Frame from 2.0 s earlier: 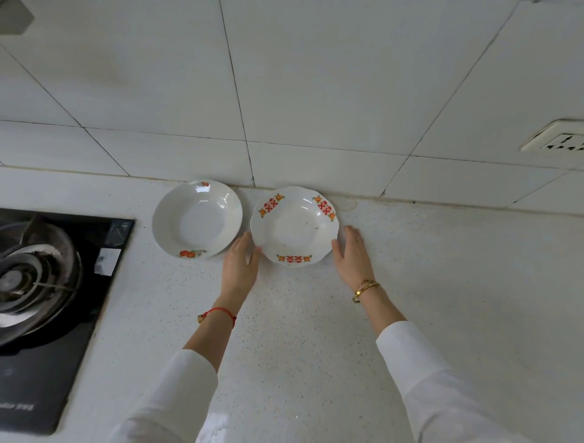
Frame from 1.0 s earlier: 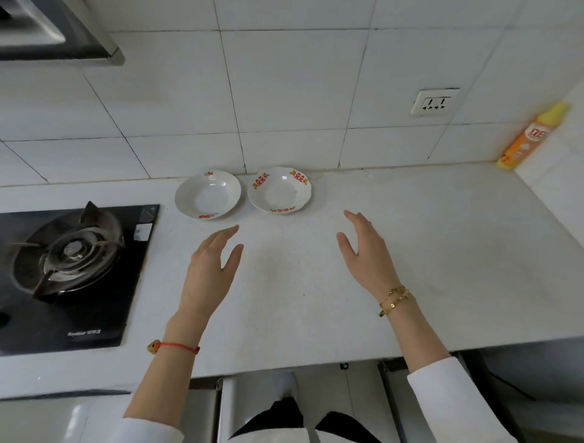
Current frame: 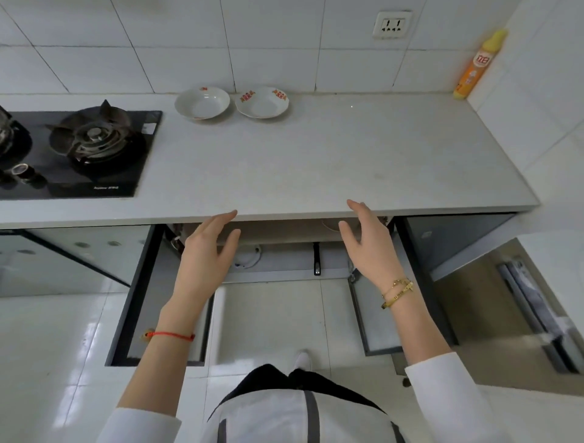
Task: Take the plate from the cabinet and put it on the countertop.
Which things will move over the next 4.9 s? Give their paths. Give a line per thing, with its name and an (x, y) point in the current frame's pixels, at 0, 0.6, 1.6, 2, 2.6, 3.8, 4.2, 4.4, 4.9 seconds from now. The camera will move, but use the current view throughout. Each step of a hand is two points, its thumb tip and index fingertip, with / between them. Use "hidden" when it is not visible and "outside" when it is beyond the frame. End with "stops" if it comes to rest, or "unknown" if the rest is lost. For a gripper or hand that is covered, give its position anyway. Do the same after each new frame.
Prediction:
white plate with pink flowers: (334, 225) (334, 225) (334, 225) (334, 225) (334, 225) (335, 220) (324, 234) (319, 243) (311, 260)
left hand: (235, 231)/(234, 212) (248, 278)/(252, 255) (307, 252)/(306, 240) (304, 252)/(304, 243) (305, 237)/(304, 231) (317, 224)/(316, 226) (306, 240)/(306, 234) (301, 251)/(300, 244) (293, 270)/(292, 262)
right hand: (342, 222)/(348, 200) (367, 272)/(376, 248) (365, 248)/(369, 235) (348, 248)/(352, 237) (348, 233)/(354, 225) (349, 225)/(351, 222) (340, 239)/(342, 231) (336, 247)/(337, 238) (328, 262)/(329, 252)

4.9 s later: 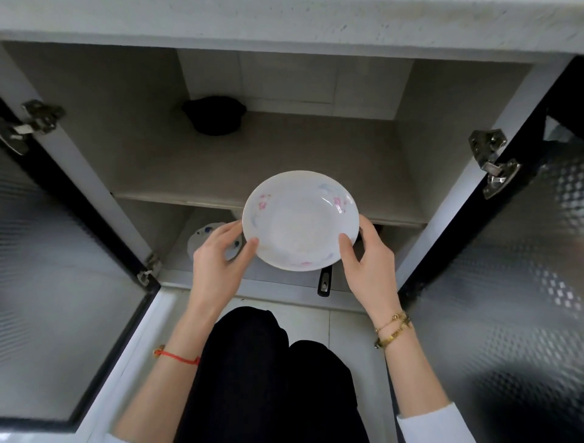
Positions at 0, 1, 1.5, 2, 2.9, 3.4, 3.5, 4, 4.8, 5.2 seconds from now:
white plate with pink flowers: (300, 220) (277, 134) hidden outside outside outside outside outside stops
left hand: (254, 237)/(255, 219) (192, 159)/(192, 135) unknown
right hand: (345, 236)/(348, 213) (356, 159)/(370, 141) unknown

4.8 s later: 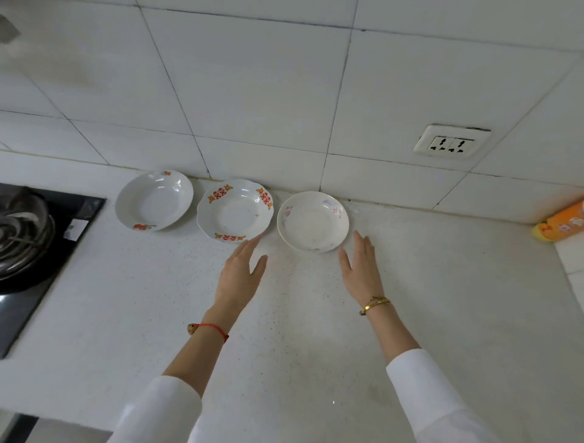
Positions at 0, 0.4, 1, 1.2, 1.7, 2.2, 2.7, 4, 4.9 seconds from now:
white plate with blue flowers: (202, 361) (202, 361) (202, 361) (202, 361) (202, 361) (202, 361) (202, 361) (202, 361) (206, 345)
left hand: (266, 256)/(258, 235) (210, 332)/(202, 301) outside outside outside outside outside (179, 373)/(178, 363) (194, 352)/(191, 355)
right hand: (342, 248)/(356, 233) (316, 303)/(328, 274) outside/(253, 402) outside outside outside outside (224, 359)/(228, 348) (227, 341)/(230, 336)

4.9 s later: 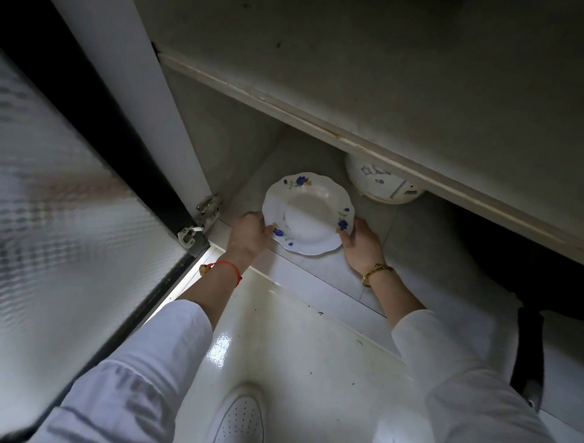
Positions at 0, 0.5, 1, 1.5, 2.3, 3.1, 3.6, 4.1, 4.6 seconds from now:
white plate with blue flowers: (308, 214) (285, 242) (239, 277) (163, 272) hidden hidden hidden hidden hidden
left hand: (270, 225)/(260, 232) (236, 259)/(237, 240) (128, 314)/(140, 264) outside/(21, 264) unknown
right hand: (344, 232)/(348, 228) (332, 267)/(335, 247) (334, 309)/(340, 260) (340, 319)/(344, 248) unknown

